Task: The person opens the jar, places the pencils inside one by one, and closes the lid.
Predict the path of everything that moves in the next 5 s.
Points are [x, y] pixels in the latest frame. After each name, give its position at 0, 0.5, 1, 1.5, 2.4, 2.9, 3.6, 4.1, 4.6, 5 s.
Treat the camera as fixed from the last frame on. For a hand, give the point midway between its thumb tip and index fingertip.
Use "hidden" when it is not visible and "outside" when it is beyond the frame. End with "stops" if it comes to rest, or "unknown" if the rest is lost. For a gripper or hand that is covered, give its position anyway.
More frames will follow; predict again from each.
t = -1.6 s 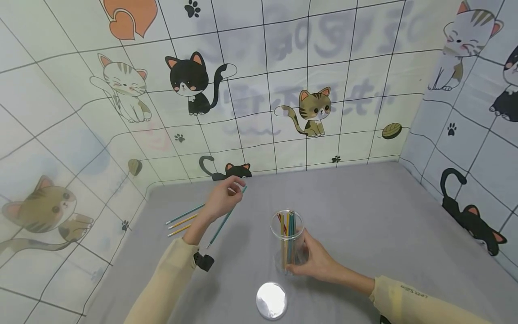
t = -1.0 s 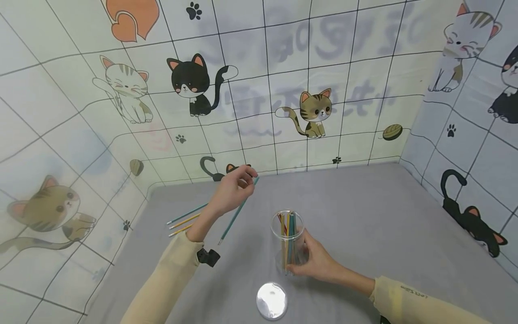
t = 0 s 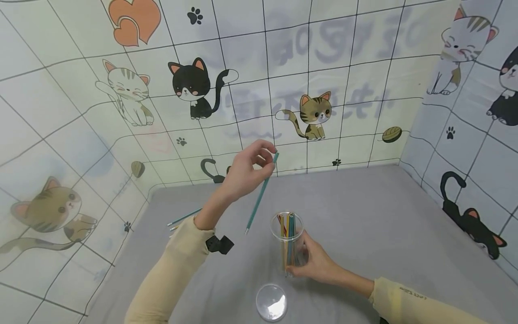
teal pencil: [262, 193] [280, 184] [283, 188] [281, 202] [284, 234] hidden hidden hidden hidden hidden
left hand: [277, 159] [293, 149] [293, 156] [291, 173] [291, 186] [274, 187] [249, 194] [239, 197] [229, 201] [226, 203]

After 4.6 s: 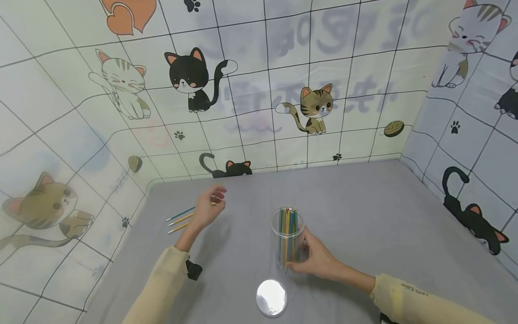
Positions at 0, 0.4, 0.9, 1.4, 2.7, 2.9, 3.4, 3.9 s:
yellow pencil: [185, 226] [185, 226] [185, 226] [185, 226] [185, 226] [185, 226] [185, 226] [184, 215]
left hand: [228, 197] [225, 199] [221, 201] [219, 203] [219, 206] stops

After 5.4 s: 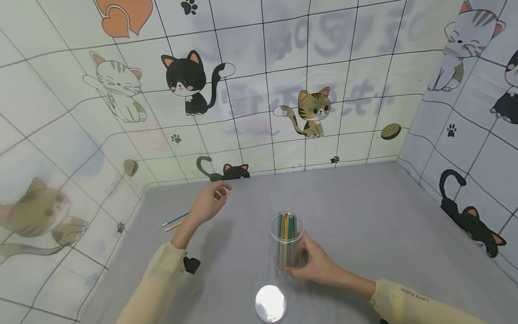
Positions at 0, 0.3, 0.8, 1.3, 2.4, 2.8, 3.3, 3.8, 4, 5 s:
yellow pencil: [210, 212] [220, 211] [238, 206] [257, 199] [302, 193] [296, 202] [291, 216] [290, 221] [287, 236] hidden
left hand: [231, 194] [244, 188] [261, 179] [280, 171] [324, 167] [316, 178] [308, 193] [303, 200] [303, 197] [283, 215]

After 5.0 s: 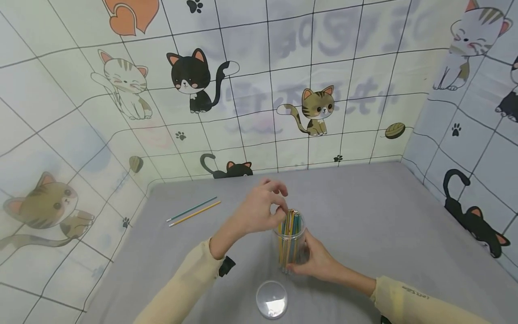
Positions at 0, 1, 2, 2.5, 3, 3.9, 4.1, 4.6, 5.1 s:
yellow pencil: [195, 214] [195, 214] [195, 214] [195, 214] [195, 214] [195, 214] [189, 201] [190, 208] [204, 205]
left hand: [285, 212] [241, 196] [224, 198] [220, 199] [217, 200] [218, 203] stops

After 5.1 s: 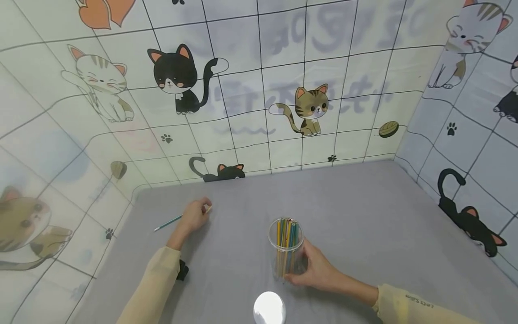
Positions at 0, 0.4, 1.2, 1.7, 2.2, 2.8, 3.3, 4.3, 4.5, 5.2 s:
yellow pencil: [193, 227] [201, 227] [237, 208] [259, 199] [292, 194] [294, 198] [293, 212] [290, 248] [290, 248] [275, 239]
left hand: [211, 210] [220, 201] [253, 178] [277, 166] [312, 164] [314, 174] [310, 192] [307, 220] [302, 221] [274, 218]

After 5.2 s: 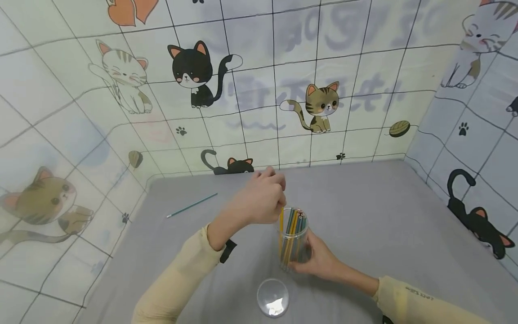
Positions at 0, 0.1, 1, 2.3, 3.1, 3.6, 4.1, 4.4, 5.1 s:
left hand: [282, 208] [280, 210] [297, 207] [234, 188] [218, 188] [216, 189] stops

